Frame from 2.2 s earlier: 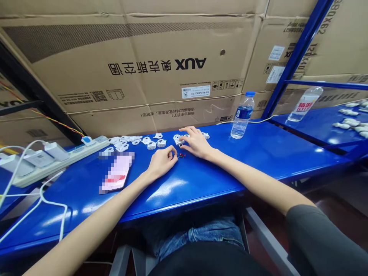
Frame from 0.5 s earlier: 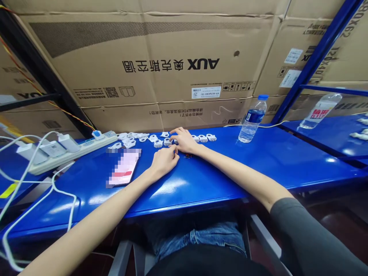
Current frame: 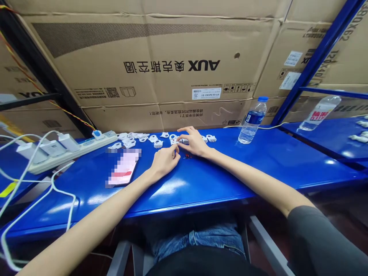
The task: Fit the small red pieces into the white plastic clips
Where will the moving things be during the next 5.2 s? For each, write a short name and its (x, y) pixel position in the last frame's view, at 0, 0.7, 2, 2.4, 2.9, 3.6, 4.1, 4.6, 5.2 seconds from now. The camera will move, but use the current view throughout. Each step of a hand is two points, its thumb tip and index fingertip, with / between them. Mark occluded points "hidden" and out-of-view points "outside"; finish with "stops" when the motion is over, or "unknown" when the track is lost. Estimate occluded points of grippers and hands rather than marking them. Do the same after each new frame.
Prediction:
white plastic clip: (174, 140) (185, 144) (185, 145) (185, 145) (184, 145) (187, 142) (189, 142) (180, 140) (168, 142)
right hand: (178, 144)/(177, 142) (190, 148)/(187, 148) (189, 149)/(187, 148) (189, 149)/(187, 148) (189, 149)/(187, 148) (193, 146)/(191, 145) (194, 145)/(193, 144) (185, 141)/(184, 140) (171, 142)/(171, 142)

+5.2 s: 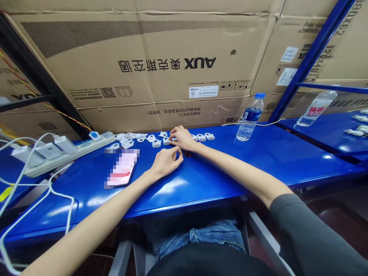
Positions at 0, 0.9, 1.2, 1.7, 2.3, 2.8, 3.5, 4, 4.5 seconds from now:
white plastic clip: (156, 144) (156, 144) (156, 143) (166, 140) (185, 139) (183, 142) (183, 142) (186, 140) (185, 139)
left hand: (181, 155)/(179, 158) (182, 161)/(182, 162) (182, 160)/(182, 161) (180, 152)/(178, 155) (177, 148)/(177, 146) (177, 148)/(177, 147) (179, 149)/(179, 150) (180, 152)/(180, 153) (180, 154)/(181, 154)
right hand: (169, 142)/(170, 141) (166, 141)/(164, 138) (159, 145)/(159, 143) (167, 138)/(168, 138) (190, 143)/(189, 143) (188, 145)/(186, 145) (189, 146)/(187, 146) (191, 144)/(190, 143) (189, 142)/(188, 141)

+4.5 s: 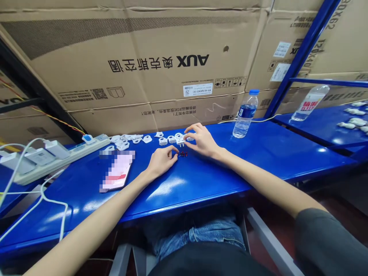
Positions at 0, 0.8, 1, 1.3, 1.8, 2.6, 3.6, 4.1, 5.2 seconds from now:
white plastic clip: (180, 139) (153, 144) stops
left hand: (176, 155)/(178, 154) (176, 156)/(179, 156) (176, 156)/(178, 156) (174, 155)/(176, 155) (180, 171)/(171, 156) (182, 170)/(171, 155) (138, 164)/(143, 157) (161, 140)/(153, 130) (186, 156)/(190, 154)
right hand: (184, 142)/(184, 141) (155, 143)/(156, 142) (156, 143)/(156, 142) (170, 140)/(169, 135) (188, 173)/(193, 153) (189, 167)/(193, 151) (221, 150)/(202, 140) (221, 123)/(209, 119) (202, 135)/(201, 122)

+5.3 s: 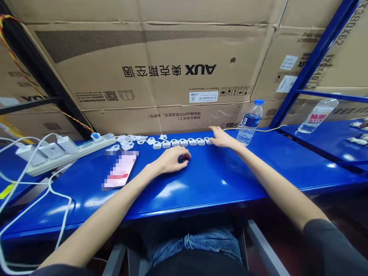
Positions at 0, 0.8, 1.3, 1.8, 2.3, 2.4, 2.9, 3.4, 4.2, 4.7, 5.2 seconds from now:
white plastic clip: (209, 140) (210, 134) (199, 132) (193, 138) (193, 138) (193, 138) (192, 139) (194, 138) (189, 139) (187, 141) (186, 142)
left hand: (186, 160)/(191, 159) (187, 160)/(187, 158) (188, 157)/(188, 159) (185, 148)/(184, 152) (184, 147)/(182, 147) (183, 146)/(181, 144) (183, 148)/(183, 145) (183, 149)/(184, 145) (180, 146)/(182, 144) (182, 145)/(184, 145) (181, 142)/(183, 143)
right hand: (210, 139)/(209, 128) (212, 139)/(212, 134) (201, 140)/(201, 134) (196, 147)/(195, 140) (196, 146)/(194, 140) (196, 146)/(194, 140) (195, 148)/(193, 142) (196, 147)/(194, 140) (193, 150)/(191, 142) (191, 151)/(189, 145) (191, 151)/(187, 145)

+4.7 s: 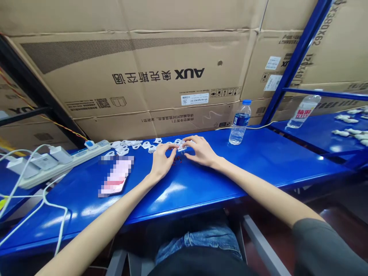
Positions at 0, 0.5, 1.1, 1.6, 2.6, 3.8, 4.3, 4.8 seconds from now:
white plastic clip: (180, 145) (179, 146) (179, 147) (179, 146) (204, 141) hidden hidden hidden
white plastic clip: (196, 143) (196, 143) (196, 143) (196, 143) (196, 143) (195, 140) (198, 139) (190, 136)
left hand: (176, 148)/(178, 148) (175, 146)/(177, 146) (176, 147)/(176, 148) (177, 147)/(176, 147) (181, 158)/(183, 156) (176, 151)/(179, 150) (176, 151)/(179, 151) (176, 147)/(177, 146)
right hand: (186, 154)/(183, 148) (185, 154)/(181, 148) (184, 154)/(181, 149) (183, 155)/(180, 148) (206, 146)/(205, 140) (195, 146)/(194, 141) (197, 142)/(197, 139) (191, 144)/(190, 138)

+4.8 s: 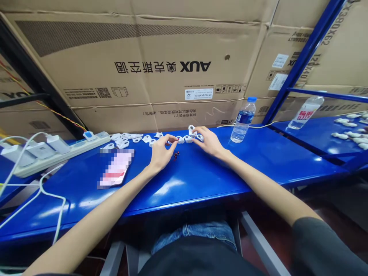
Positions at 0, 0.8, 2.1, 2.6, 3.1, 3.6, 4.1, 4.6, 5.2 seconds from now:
white plastic clip: (192, 131) (183, 142) (181, 140) (181, 140) (181, 141) (193, 133) (194, 137) stops
left hand: (178, 141)/(179, 141) (179, 142)/(179, 142) (178, 140)/(178, 139) (178, 141)/(177, 141) (178, 142)/(178, 143) (180, 150)/(178, 152) (184, 152)/(180, 153) (177, 154)/(179, 154) (178, 150)/(179, 150)
right hand: (193, 139)/(192, 133) (185, 149)/(179, 137) (182, 149)/(181, 140) (182, 148)/(182, 141) (182, 149)/(182, 142) (193, 139)/(194, 134) (195, 139)/(196, 136) (197, 140)/(198, 137) (196, 143)/(197, 133)

